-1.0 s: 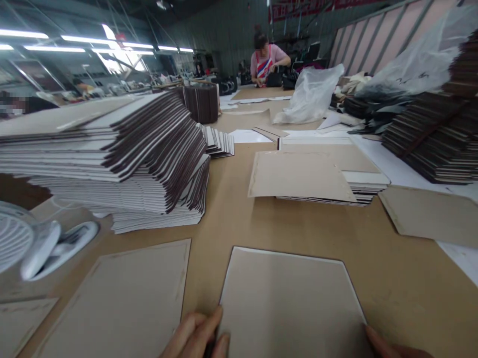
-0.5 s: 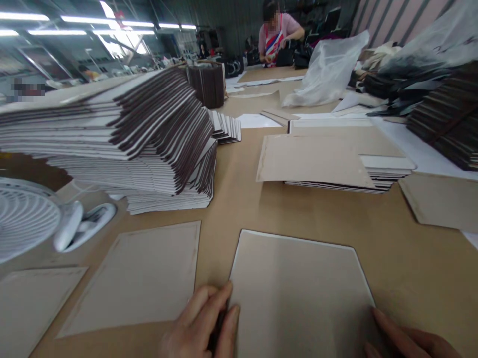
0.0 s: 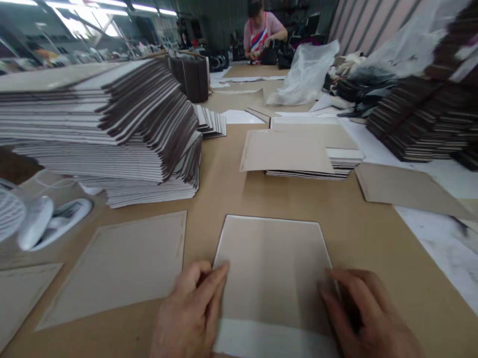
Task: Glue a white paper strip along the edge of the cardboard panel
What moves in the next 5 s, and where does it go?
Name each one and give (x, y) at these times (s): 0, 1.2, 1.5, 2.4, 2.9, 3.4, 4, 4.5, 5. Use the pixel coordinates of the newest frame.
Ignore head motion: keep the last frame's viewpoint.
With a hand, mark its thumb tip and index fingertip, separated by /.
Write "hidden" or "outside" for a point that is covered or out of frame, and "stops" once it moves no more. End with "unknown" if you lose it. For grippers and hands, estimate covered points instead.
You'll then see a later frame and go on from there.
amber glue bottle with green nozzle: hidden outside outside outside outside outside (319, 255) (267, 225) (253, 220)
beige cardboard panel with white border: (273, 273) (280, 282) stops
left hand: (219, 285)/(227, 264) (267, 295)/(267, 265) (271, 293)/(264, 263) unknown
right hand: (326, 291)/(325, 277) (335, 312)/(305, 282) (311, 289)/(297, 264) outside outside outside (338, 234)/(327, 220) (257, 224)/(271, 210) (251, 221)/(253, 206)

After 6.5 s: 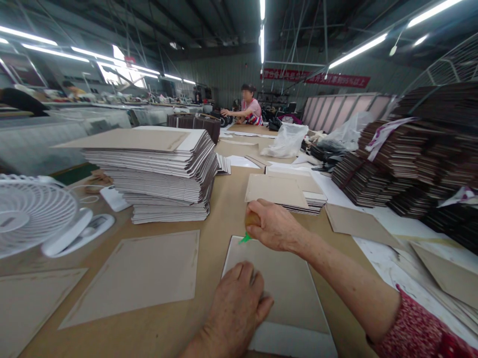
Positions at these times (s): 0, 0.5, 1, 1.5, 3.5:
amber glue bottle with green nozzle: (253, 220) (252, 220) (265, 219) (286, 223) (373, 266)
right hand: (252, 226)/(250, 217) (251, 226)/(250, 216) (265, 226)/(263, 216) (285, 231)/(284, 219) (388, 264)/(373, 257)

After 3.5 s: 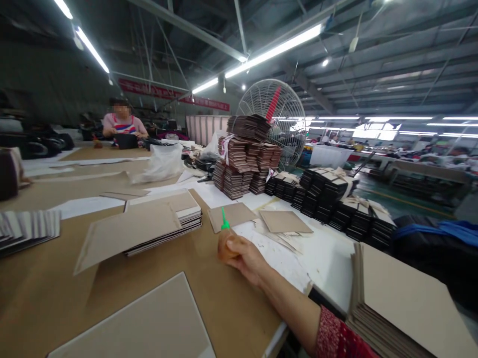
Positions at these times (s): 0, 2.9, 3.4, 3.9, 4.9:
amber glue bottle with green nozzle: (228, 247) (223, 257) stops
white paper strip: hidden (281, 296) (223, 338) outside (119, 334)
right hand: (228, 241)/(227, 239) (290, 309)/(286, 310) unknown

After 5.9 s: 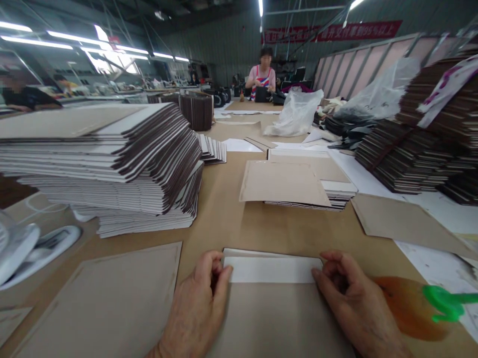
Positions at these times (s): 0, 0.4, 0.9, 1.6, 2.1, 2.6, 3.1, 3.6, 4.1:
left hand: (227, 266)/(223, 263) (226, 262)/(224, 255) (225, 261)/(222, 254) (228, 260)/(221, 253) (229, 263)/(218, 255) (230, 263)/(221, 254) (232, 267)/(229, 262) (239, 292)/(240, 280) (242, 294)/(242, 266)

